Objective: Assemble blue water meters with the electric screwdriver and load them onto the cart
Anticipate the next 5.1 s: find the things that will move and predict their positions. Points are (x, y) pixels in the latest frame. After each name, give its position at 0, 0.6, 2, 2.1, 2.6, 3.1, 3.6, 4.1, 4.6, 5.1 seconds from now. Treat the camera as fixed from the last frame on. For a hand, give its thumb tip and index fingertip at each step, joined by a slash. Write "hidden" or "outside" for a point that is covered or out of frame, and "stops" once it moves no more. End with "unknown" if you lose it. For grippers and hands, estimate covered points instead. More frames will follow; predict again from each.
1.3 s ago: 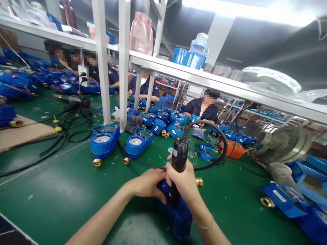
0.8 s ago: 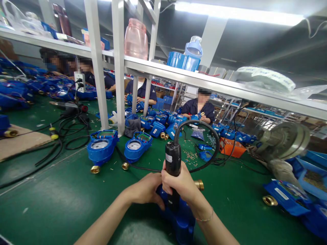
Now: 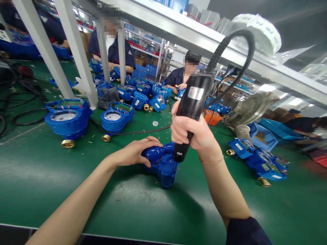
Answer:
black electric screwdriver: (190, 114) (181, 138) (182, 138) (181, 138) (200, 116) (195, 138) (192, 150) (193, 155) stops
blue water meter: (161, 163) (159, 163) (162, 160) (161, 161) (165, 164) (160, 164) (148, 161) (147, 158) (149, 158) (151, 158)
left hand: (153, 165)/(163, 146) (153, 165)/(163, 145) (154, 166)/(164, 145) (154, 166)/(164, 144) (152, 177)/(167, 148) (152, 173)/(164, 153) (149, 158)/(151, 149) (151, 145)/(157, 132) (159, 160)/(170, 141) (159, 161)/(170, 144)
right hand: (174, 118)/(175, 112) (169, 140)/(173, 135) (167, 135)/(173, 136) (167, 136)/(172, 137) (192, 107)/(187, 109) unknown

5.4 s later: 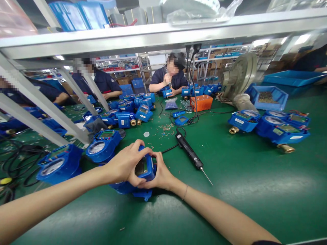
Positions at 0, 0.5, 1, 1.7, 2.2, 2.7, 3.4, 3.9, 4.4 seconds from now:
blue water meter: (134, 176) (133, 177) (131, 180) (131, 182) (132, 182) (130, 184) (133, 184) (133, 183) (136, 179)
left hand: (141, 178)/(151, 154) (140, 177)/(152, 155) (141, 180)/(152, 156) (137, 183)/(150, 161) (138, 183)/(153, 156) (134, 186)/(149, 160) (134, 172)/(151, 158) (134, 166)/(148, 155) (127, 186)/(130, 158)
right hand: (138, 190)/(148, 154) (138, 188)/(149, 155) (138, 190)/(147, 154) (138, 193)/(146, 159) (141, 189)/(146, 156) (141, 193)/(144, 158) (143, 181)/(148, 160) (142, 175)/(149, 159) (142, 167)/(149, 157)

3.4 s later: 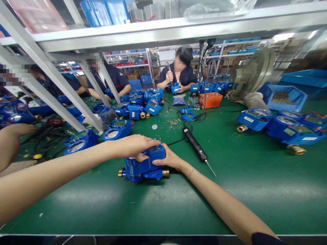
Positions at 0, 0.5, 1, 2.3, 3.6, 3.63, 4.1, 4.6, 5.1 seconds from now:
blue water meter: (144, 166) (145, 165) (147, 163) (145, 160) (150, 170) (149, 170) (146, 170) (134, 164) (142, 158)
blue meter cover with display window: (155, 152) (156, 151) (155, 148) (133, 142) hidden hidden hidden hidden (136, 144)
left hand: (146, 156)/(160, 145) (146, 151)/(158, 143) (140, 167)/(142, 145) (133, 155)/(140, 154) unknown
right hand: (153, 165)/(158, 148) (153, 159)/(158, 148) (153, 153)/(158, 146) (160, 127)/(147, 132) (142, 139)/(145, 141) (142, 139)/(145, 141) (137, 141)/(142, 141) (139, 139)/(140, 131) (159, 148)/(156, 153)

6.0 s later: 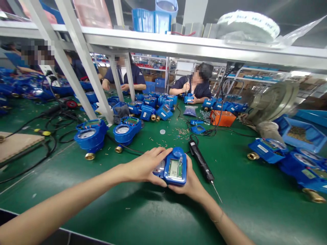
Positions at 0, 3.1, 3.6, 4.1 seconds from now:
blue water meter: (168, 169) hidden hidden (162, 160)
blue meter cover with display window: (176, 167) hidden hidden (175, 151)
yellow and black hand screwdriver: (39, 131) hidden hidden (103, 174)
left hand: (166, 184)/(175, 148) (47, 123)/(43, 123) unknown

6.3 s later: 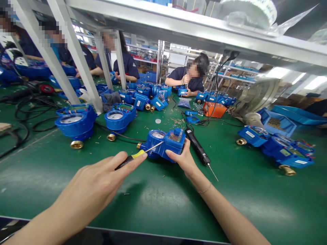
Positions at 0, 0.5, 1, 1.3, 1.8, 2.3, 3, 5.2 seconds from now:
blue water meter: (163, 146) (162, 146) (161, 146) (162, 146) (163, 145) (163, 148) (165, 154) hidden
blue meter cover with display window: (175, 137) (175, 137) (175, 137) (175, 137) (176, 138) (176, 142) (173, 151) hidden
yellow and black hand screwdriver: (134, 157) (133, 149) (139, 162) (144, 166) (27, 155) (49, 137) stops
left hand: (119, 171)/(144, 154) (127, 158)/(142, 148) (135, 173)/(142, 157) (141, 178)/(145, 161) (45, 158)/(30, 146) (115, 132)/(115, 110) (169, 170)/(186, 132) unknown
right hand: (167, 151)/(180, 136) (168, 152)/(177, 134) (168, 151)/(177, 133) (168, 151)/(178, 132) (168, 146)/(179, 132) (168, 150)/(181, 135) (166, 161)/(179, 139) unknown

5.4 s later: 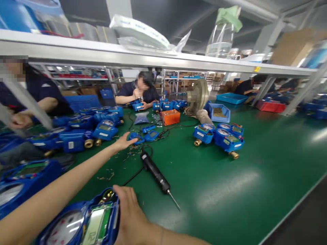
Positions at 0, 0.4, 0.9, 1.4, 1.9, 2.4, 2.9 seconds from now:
black electric screwdriver: (155, 173) (155, 173) (155, 173) (155, 173) (151, 168) (100, 156) (15, 158)
blue water meter: (82, 225) (79, 231) (73, 242) outside outside outside outside
left hand: (137, 139)/(130, 133) (95, 177)/(109, 162) outside/(59, 228) outside outside outside outside
right hand: outside/(114, 187) outside/(112, 186) (97, 242)/(118, 195) (78, 234)/(83, 204) (140, 173)/(144, 164) (46, 146)/(71, 155) outside

